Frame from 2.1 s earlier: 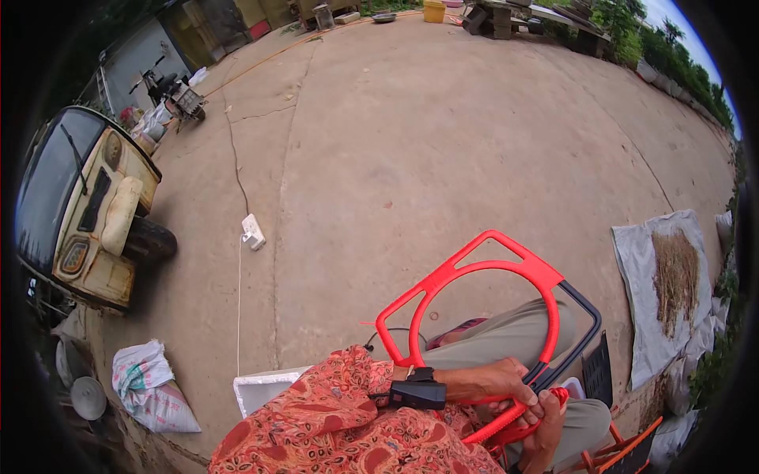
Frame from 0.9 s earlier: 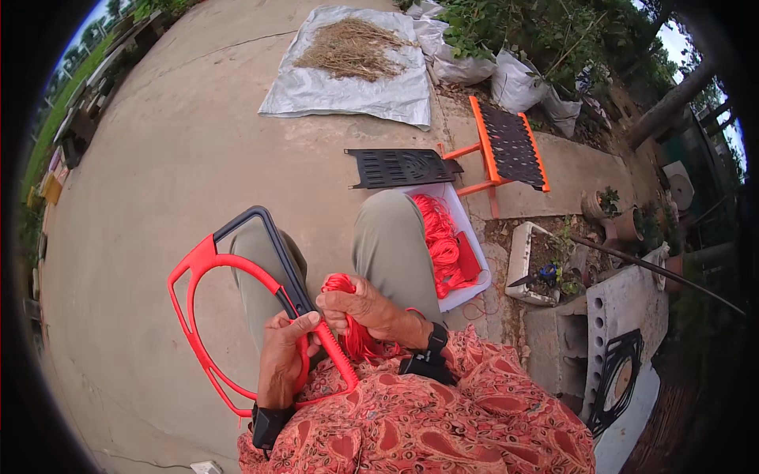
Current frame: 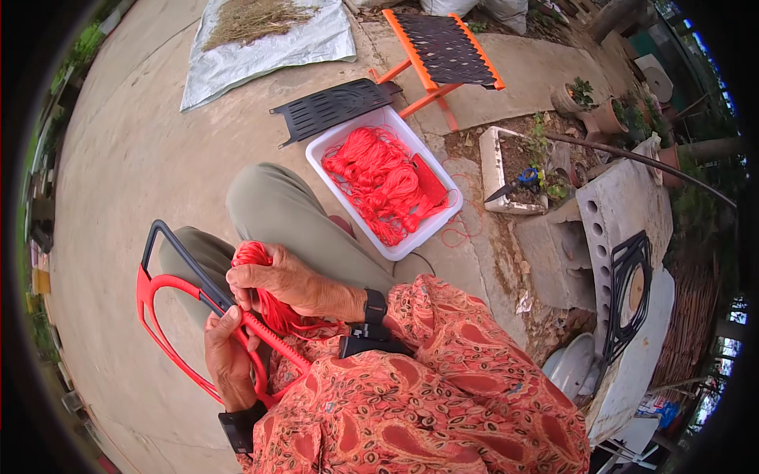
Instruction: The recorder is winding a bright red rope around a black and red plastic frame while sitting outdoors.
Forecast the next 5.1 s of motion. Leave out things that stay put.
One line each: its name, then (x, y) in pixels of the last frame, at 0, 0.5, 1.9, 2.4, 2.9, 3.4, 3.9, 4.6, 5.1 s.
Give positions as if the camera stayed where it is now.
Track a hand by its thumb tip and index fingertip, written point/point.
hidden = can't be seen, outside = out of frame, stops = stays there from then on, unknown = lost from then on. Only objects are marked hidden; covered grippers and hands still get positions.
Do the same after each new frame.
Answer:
black plastic frame partly wrapped in red rope: (184, 286) (191, 281) (205, 269) (192, 274) (193, 276) (196, 275) stops
bundle of red rope: (261, 284) (255, 294) (335, 258) (393, 188) (294, 272) (289, 279) (279, 297) (308, 291) (352, 230)
left hand: (234, 307)/(239, 303) (235, 315)/(234, 302) (250, 294)/(256, 296) (247, 298)/(252, 298) (250, 302)/(256, 299) (261, 311)/(258, 298) (260, 308)/(258, 294) (252, 304)/(257, 297) (255, 304)/(258, 298)
right hand: (231, 272)/(246, 286) (230, 302)/(243, 306) (309, 234)/(315, 237) (347, 184)/(357, 177) (261, 280)/(277, 283) (262, 280)/(282, 288) (259, 312)/(280, 315) (288, 287)/(304, 293) (307, 199)/(318, 154)

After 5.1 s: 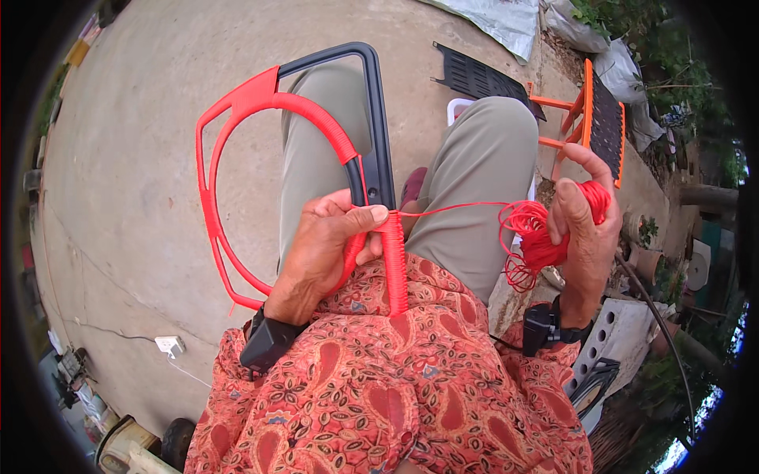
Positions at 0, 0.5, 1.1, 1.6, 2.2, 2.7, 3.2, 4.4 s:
black plastic frame partly wrapped in red rope: (332, 129) (331, 129) (325, 121) (296, 138) (299, 140) (278, 118) (286, 106) (304, 136)
bundle of red rope: (555, 228) (489, 190) (367, 139) (306, 188) (320, 189) (301, 189) (308, 160) (470, 234)
left hand: (378, 211)/(382, 206) (380, 210)/(381, 210) (390, 230)/(391, 222) (358, 213)/(364, 211) (361, 212)/(367, 210) (369, 202)/(371, 204) (395, 218)/(393, 205) (359, 206)/(365, 210)
right hand: (554, 179)/(564, 149) (482, 200)/(489, 156) (383, 154)/(383, 140) (361, 183)/(337, 152) (464, 177)/(471, 187) (315, 199)/(302, 163) (304, 137)/(313, 140) (461, 236)/(464, 219)

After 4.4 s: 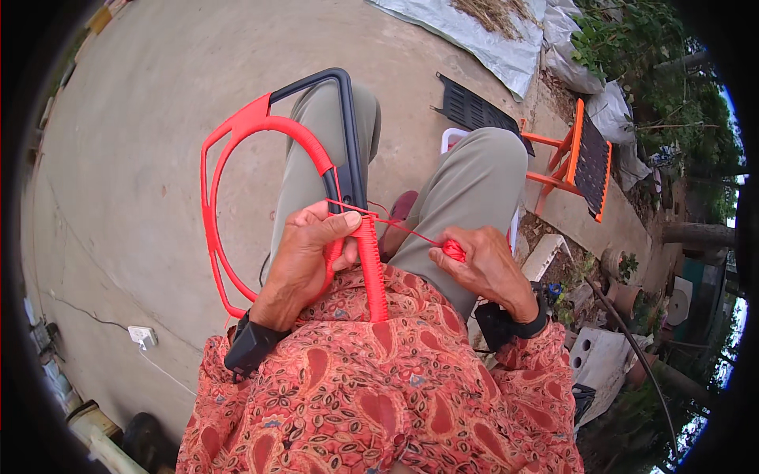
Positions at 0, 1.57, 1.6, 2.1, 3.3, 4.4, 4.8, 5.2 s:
black plastic frame partly wrapped in red rope: (312, 143) (309, 143) (310, 144) (313, 147) (309, 147) (287, 146) (295, 132) (302, 102)
bundle of red rope: (453, 251) (424, 249) (425, 250) (412, 239) (410, 255) (325, 171) (324, 111) (306, 168)
left hand: (354, 214)/(358, 219) (328, 213)/(331, 225) (329, 216)/(331, 227) (331, 222)/(332, 231) (352, 219)/(357, 220) (342, 220)/(346, 218) (359, 223)/(361, 220) (388, 228)/(389, 220)
right hand: (444, 253)/(448, 237) (402, 225)/(413, 247) (403, 227)/(414, 249) (384, 213)/(389, 227) (383, 244)/(393, 260) (312, 179)/(325, 130) (343, 132)/(324, 63) (329, 170)/(303, 149)

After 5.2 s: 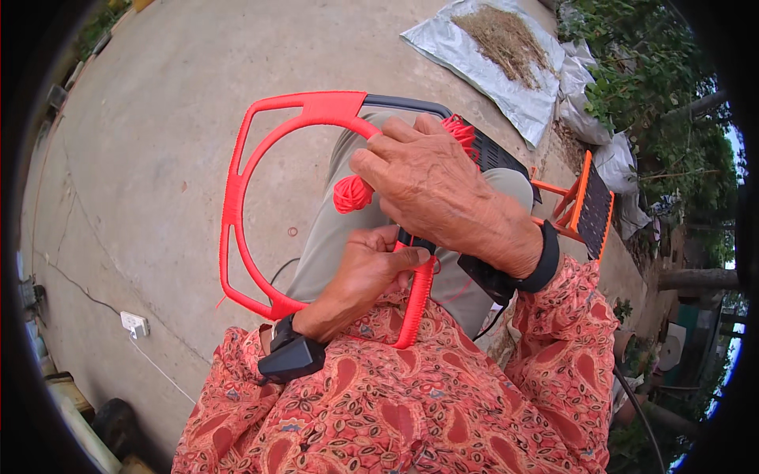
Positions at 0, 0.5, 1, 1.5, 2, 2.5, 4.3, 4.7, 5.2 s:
black plastic frame partly wrapped in red rope: (364, 128) (354, 136) (340, 138) (351, 157) (348, 155) (347, 160) (348, 167) (349, 169) (358, 165)
bundle of red rope: (368, 187) (391, 150) (367, 152) (342, 193) (346, 195) (416, 226) (550, 266) (437, 252) (455, 262)
left hand: (425, 252)/(426, 246) (411, 241)/(405, 235) (404, 231)/(401, 229) (395, 244)/(397, 239) (393, 243)/(394, 239) (389, 242)/(388, 237) (385, 238)/(385, 239) (386, 238)/(386, 238) (389, 236)/(386, 232)
right hand: (386, 193)/(370, 170) (362, 223)/(369, 213) (364, 231)/(343, 218) (427, 241)/(424, 237) (400, 240)/(403, 208) (446, 251)/(449, 223) (544, 246)/(548, 244) (416, 245)/(418, 231) (429, 254)/(434, 261)

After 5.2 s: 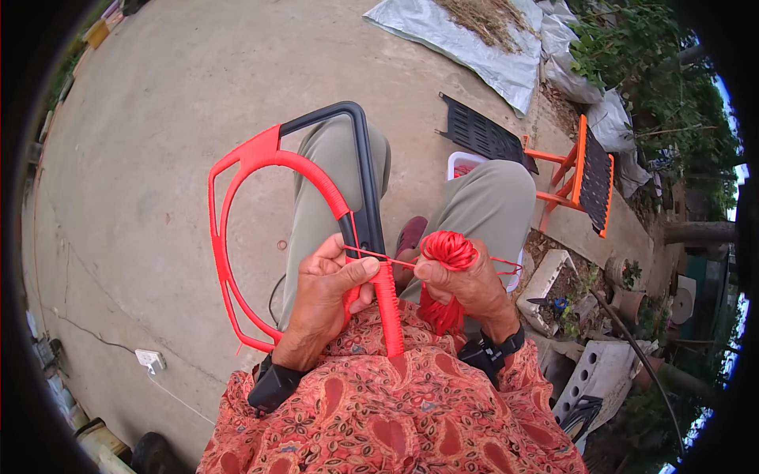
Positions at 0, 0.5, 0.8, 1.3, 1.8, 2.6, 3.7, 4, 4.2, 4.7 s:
bundle of red rope: (446, 273) (428, 261) (429, 244) (410, 245) (410, 259) (415, 246) (436, 248) (427, 248) (431, 240) (441, 232)
left hand: (369, 256)/(366, 251) (341, 250)/(359, 268) (346, 256)/(360, 273) (348, 255)/(365, 260) (374, 265)/(381, 254) (337, 247)/(358, 258) (377, 258)/(379, 256) (367, 260)/(370, 257) (363, 265)/(368, 257) (361, 266)/(363, 261)
right hand: (416, 268)/(424, 273) (435, 221)/(426, 248) (408, 223)/(412, 234) (379, 231)/(388, 239) (377, 241)/(383, 247) (386, 231)/(399, 239) (403, 215)/(411, 224) (393, 216)/(401, 224) (403, 199)/(405, 214) (413, 219)/(417, 217)

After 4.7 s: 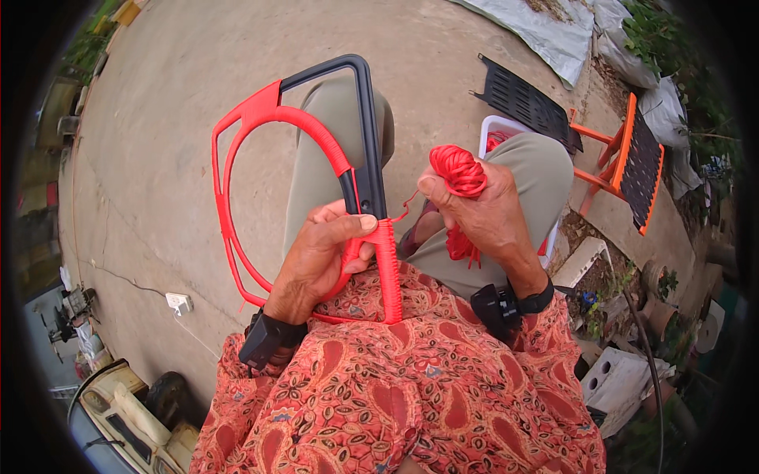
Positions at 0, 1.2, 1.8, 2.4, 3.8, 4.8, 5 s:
black plastic frame partly wrapped in red rope: (327, 140) (337, 136) (341, 133) (339, 134) (320, 142) (333, 139) (326, 124)
bundle of red rope: (459, 192) (447, 229) (454, 236) (454, 238) (320, 178) (338, 186) (325, 185)
left hand: (370, 218)/(375, 215) (384, 213)/(388, 211) (379, 209)/(389, 213) (387, 211)/(391, 212) (371, 218)/(379, 217) (381, 214)/(389, 213) (391, 214)/(389, 207)
right hand: (428, 174)/(436, 173) (414, 229)/(431, 242) (423, 237)/(439, 249) (428, 231)/(435, 241) (352, 199)/(351, 182) (414, 152)/(418, 154) (340, 193)/(340, 173)

